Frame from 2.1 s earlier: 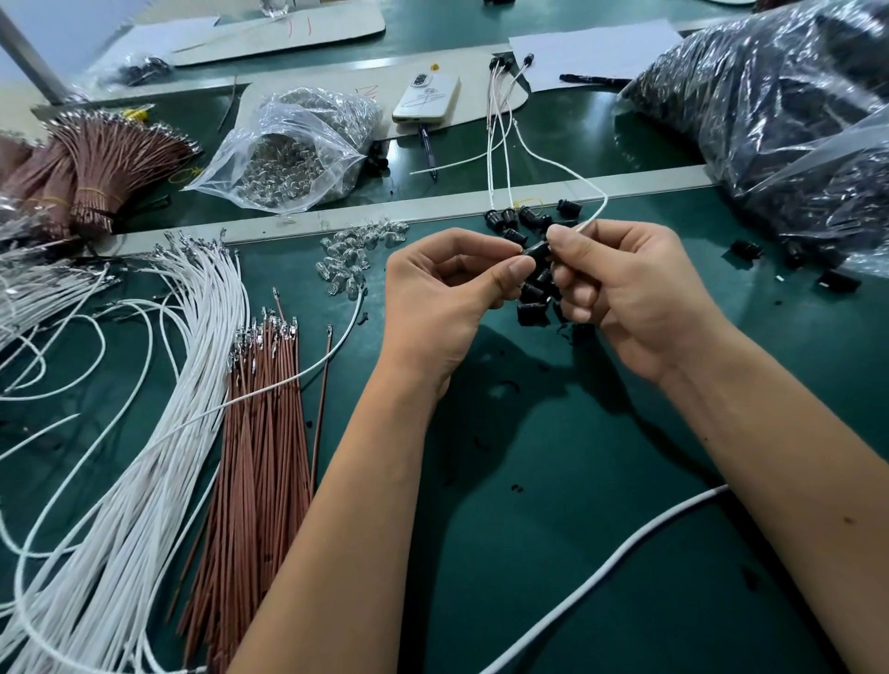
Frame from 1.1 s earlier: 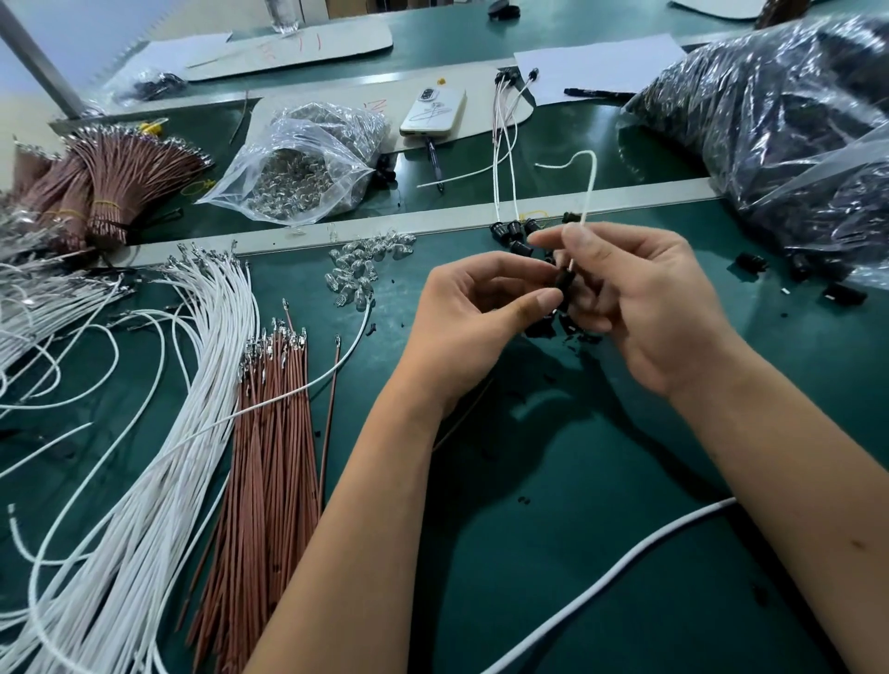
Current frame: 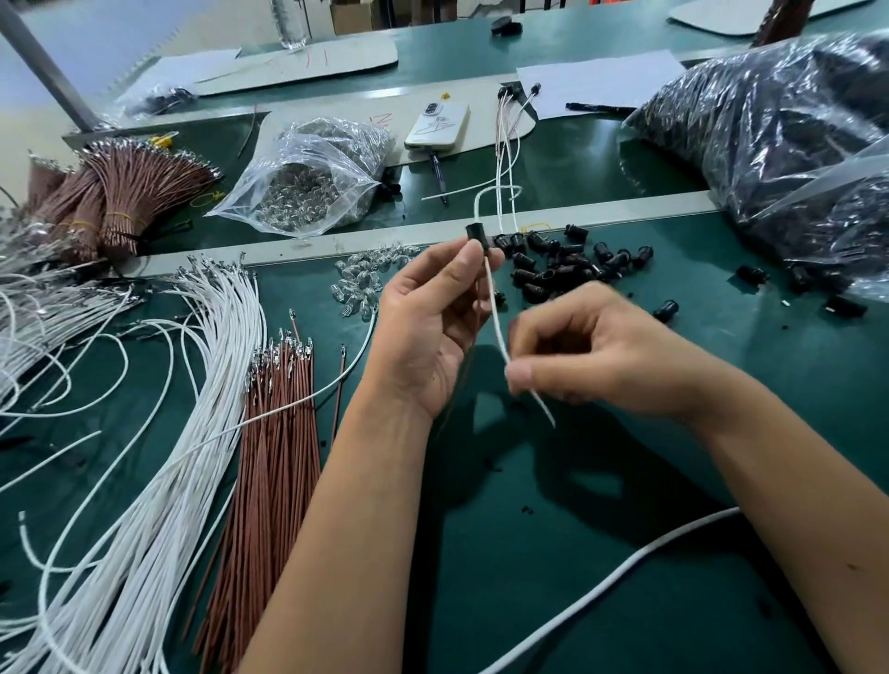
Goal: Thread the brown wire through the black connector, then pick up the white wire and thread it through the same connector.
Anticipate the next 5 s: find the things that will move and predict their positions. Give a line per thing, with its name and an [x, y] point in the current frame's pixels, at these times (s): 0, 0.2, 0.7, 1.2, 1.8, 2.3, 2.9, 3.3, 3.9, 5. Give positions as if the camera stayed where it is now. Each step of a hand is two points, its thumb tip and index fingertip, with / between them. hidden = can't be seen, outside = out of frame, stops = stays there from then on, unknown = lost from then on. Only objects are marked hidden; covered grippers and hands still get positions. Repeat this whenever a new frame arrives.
black connector: [476, 236] [485, 241] [476, 240] [507, 257] [514, 259] [529, 268] [535, 266] [531, 262] [520, 264] [524, 277]
thin white wire: [495, 313] [508, 331] [529, 450] [543, 501] [552, 505] [556, 533] [569, 532] [560, 544] [557, 514] [559, 510]
brown wire: [456, 389] [477, 366] [473, 352] [480, 361] [483, 382] [477, 397] [487, 361] [495, 374] [506, 373] [502, 391]
left hand: [482, 257]/[484, 253] [493, 266]/[489, 255] [484, 261]/[477, 250] [519, 278]/[504, 265] [522, 284]/[510, 267] [533, 287]/[536, 246] [540, 290]/[532, 221] [549, 280]/[530, 232] [541, 285]/[517, 260] [521, 259]/[524, 260]
right hand: [506, 374]/[527, 390] [502, 404]/[508, 424] [501, 415]/[513, 444] [500, 327]/[509, 358] [524, 290]/[522, 314] [522, 302]/[526, 316] [520, 287]/[529, 299] [517, 292]/[524, 309] [521, 299]/[524, 312] [519, 305]/[523, 314]

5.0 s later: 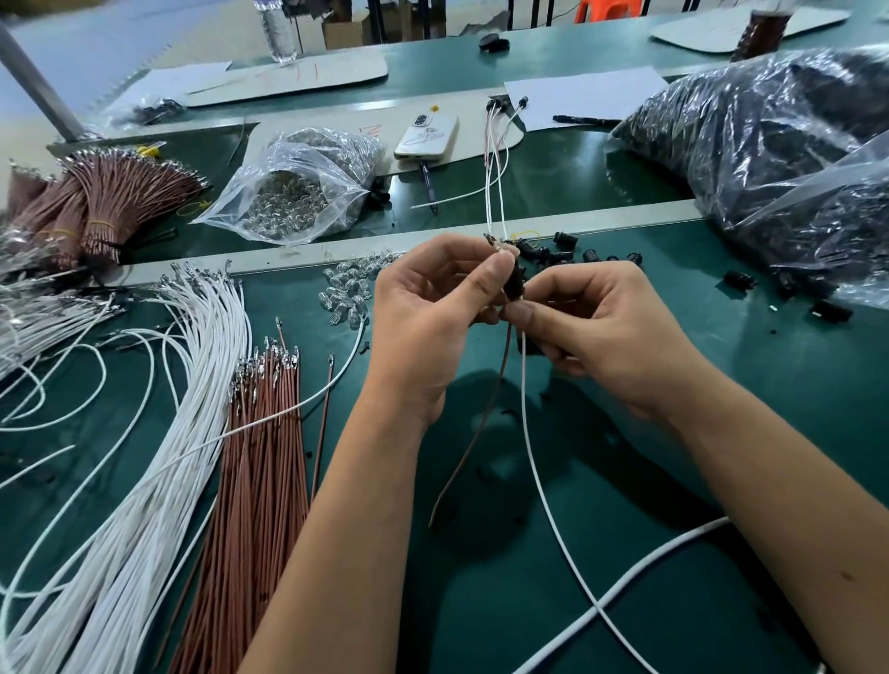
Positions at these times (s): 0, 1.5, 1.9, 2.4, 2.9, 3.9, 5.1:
black connector: [513, 282] [520, 284] [525, 295] [528, 303] [537, 285] [542, 286] [537, 296]
thin white wire: [551, 521] [522, 556] [509, 567] [506, 567] [507, 559] [489, 539] [488, 538]
brown wire: [492, 399] [497, 414] [491, 410] [486, 411] [481, 398] [471, 391] [471, 385]
left hand: [510, 264]/[512, 265] [515, 268]/[513, 260] [521, 277]/[516, 269] [534, 283]/[524, 275] [540, 300]/[528, 274] [544, 302]/[538, 262] [532, 295]/[532, 266]
right hand: [508, 310]/[513, 320] [511, 312]/[531, 311] [509, 323]/[536, 321] [509, 326]/[539, 325] [516, 308]/[542, 311] [519, 308]/[551, 320] [517, 310]/[552, 318]

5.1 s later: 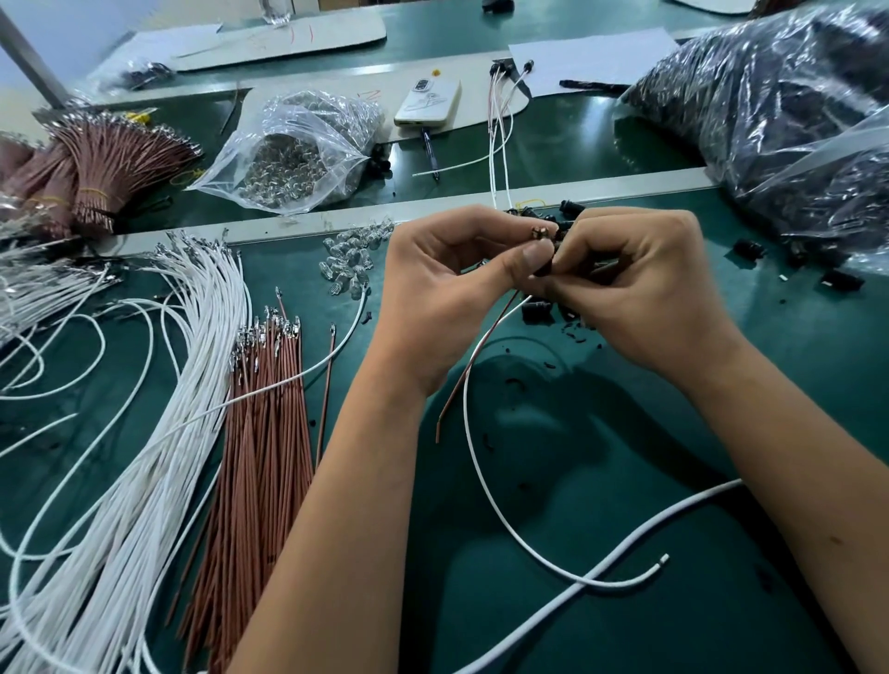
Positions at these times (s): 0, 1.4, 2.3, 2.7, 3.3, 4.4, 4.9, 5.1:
black connector: [545, 261] [522, 263] [520, 244] [525, 240] [520, 241] [525, 248] [526, 246] [525, 238]
thin white wire: [493, 503] [653, 362] [825, 632] [686, 382] [678, 381] stops
brown wire: [476, 353] [490, 374] [493, 370] [498, 361] stops
left hand: [540, 260]/[541, 229] [516, 243]/[514, 235] [525, 266]/[514, 237] [531, 268]/[516, 231] [529, 270]/[508, 230] [540, 280]/[525, 247] [540, 280]/[524, 243] [538, 273]/[522, 238]
right hand: [524, 277]/[560, 284] [528, 288]/[529, 278] [525, 292]/[529, 288] [528, 287]/[532, 280] [526, 281]/[526, 273] [536, 276]/[531, 269] [534, 272]/[531, 271] [532, 275]/[537, 277]

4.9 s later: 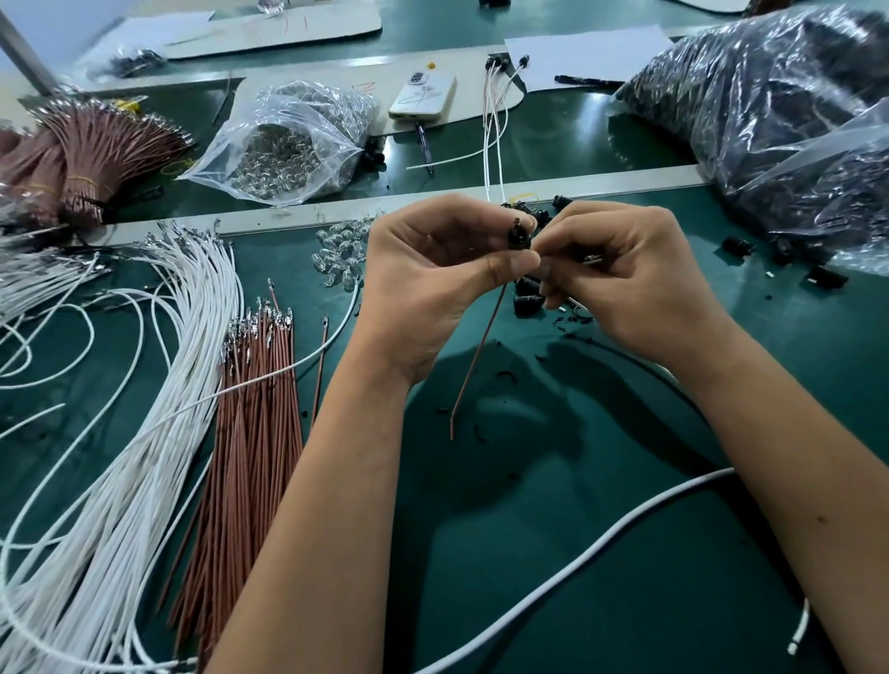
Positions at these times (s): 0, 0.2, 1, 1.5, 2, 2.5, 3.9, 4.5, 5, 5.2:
black connector: [518, 239] [517, 231] [491, 225] [521, 239] [513, 231] [504, 227] [514, 235] [486, 233] [493, 230] [507, 223]
thin white wire: [664, 370] [663, 371] [792, 626] [795, 619] [791, 617] [795, 615] [790, 613] [528, 277] [548, 315] [531, 296]
brown wire: [481, 345] [486, 348] [521, 359] [515, 347] [524, 355] [545, 359] [539, 351] [538, 355] [574, 361] [560, 324]
left hand: [531, 272]/[516, 236] [530, 265]/[514, 230] [517, 252]/[501, 231] [534, 274]/[517, 235] [531, 264]/[512, 237] [530, 252]/[499, 242] [532, 266]/[497, 246] [509, 243]/[469, 251] [522, 249]/[512, 239] [521, 254]/[510, 230]
right hand: [526, 265]/[523, 264] [524, 268]/[528, 270] [517, 256]/[517, 268] [537, 244]/[523, 244] [524, 251]/[523, 267] [530, 259]/[527, 268] [529, 257]/[527, 262] [526, 238]/[546, 248] [512, 263]/[518, 264] [517, 253]/[517, 263]

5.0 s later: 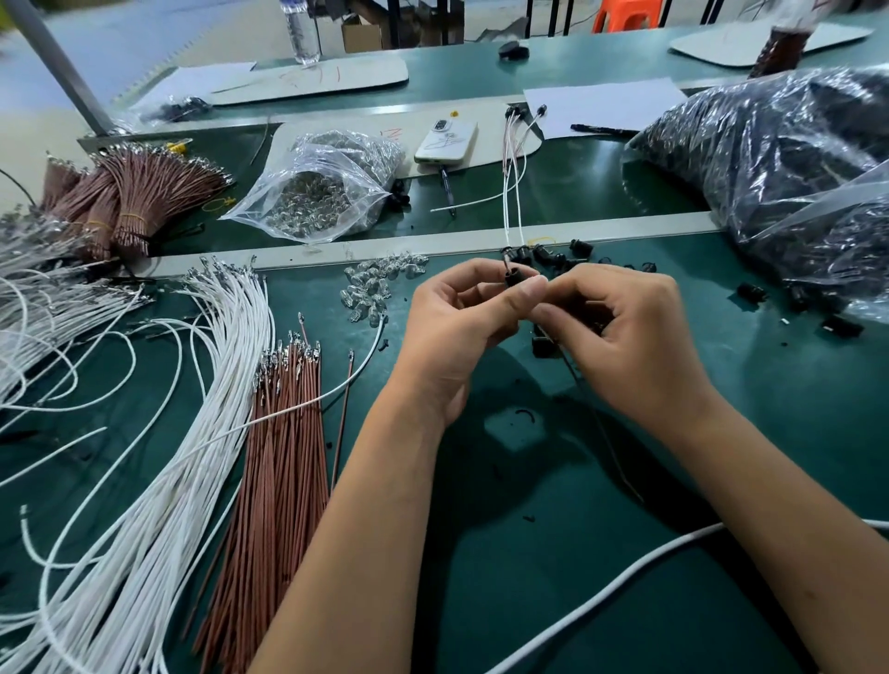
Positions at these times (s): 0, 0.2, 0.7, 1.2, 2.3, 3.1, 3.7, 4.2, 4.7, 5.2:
black connector: [515, 277] [529, 271] [543, 283] [544, 276] [541, 276] [541, 275] [540, 272] [543, 283] stops
thin white wire: [567, 357] [551, 339] [567, 342] [578, 349] [590, 372] [585, 370] [582, 370] [584, 364] [584, 363] [577, 371]
brown wire: [592, 403] [579, 367] hidden hidden hidden hidden hidden hidden hidden hidden
left hand: [543, 294]/[533, 286] [542, 300]/[532, 278] [558, 311]/[538, 282] [558, 312]/[539, 274] [556, 312]/[529, 283] [555, 311]/[531, 284] [554, 308]/[529, 282] [559, 315]/[539, 281] [555, 317]/[537, 281] [554, 320]/[538, 277]
right hand: [532, 306]/[538, 308] [538, 297]/[538, 307] [556, 292]/[543, 289] [561, 278]/[557, 280] [542, 296]/[547, 301] [550, 289]/[547, 293] [553, 284]/[540, 291] [554, 290]/[543, 288] [553, 290]/[546, 286] [563, 286]/[541, 283]

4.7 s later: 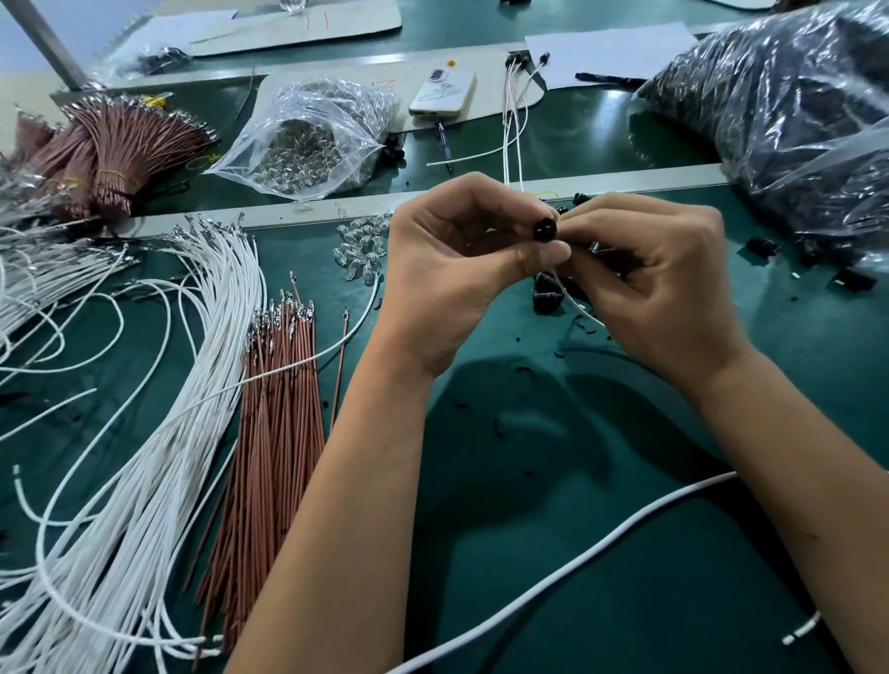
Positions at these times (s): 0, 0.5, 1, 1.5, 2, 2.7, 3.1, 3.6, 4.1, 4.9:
black connector: [545, 229] [546, 231] [533, 213] [514, 213] [346, 225] [433, 217] [535, 247] [540, 239] [527, 214] [535, 243]
thin white wire: [588, 315] [579, 324] [588, 356] [603, 372] [609, 385] [626, 428] [577, 545] [567, 527] [558, 507] [578, 503]
brown wire: hidden hidden hidden hidden [499, 314] [480, 378] [471, 421] [474, 401] [484, 350] [473, 391]
small clear bulb: hidden hidden hidden hidden hidden [445, 215] [549, 238] [562, 229] [583, 200] [550, 234]
left hand: [557, 267]/[540, 227] [556, 270]/[541, 223] [546, 253]/[525, 228] [528, 235]/[507, 223] [353, 220]/[349, 236] [437, 223]/[430, 227] [517, 252]/[534, 246] [517, 250]/[543, 229] [515, 233]/[549, 204] [522, 251]/[541, 228]
right hand: [556, 240]/[548, 237] [566, 236]/[543, 234] [542, 264]/[535, 271] [522, 265]/[532, 293] [422, 200]/[434, 229] [451, 216]/[457, 212] [550, 249]/[551, 237] [571, 227]/[566, 224] [597, 191]/[598, 186] [555, 238]/[562, 238]

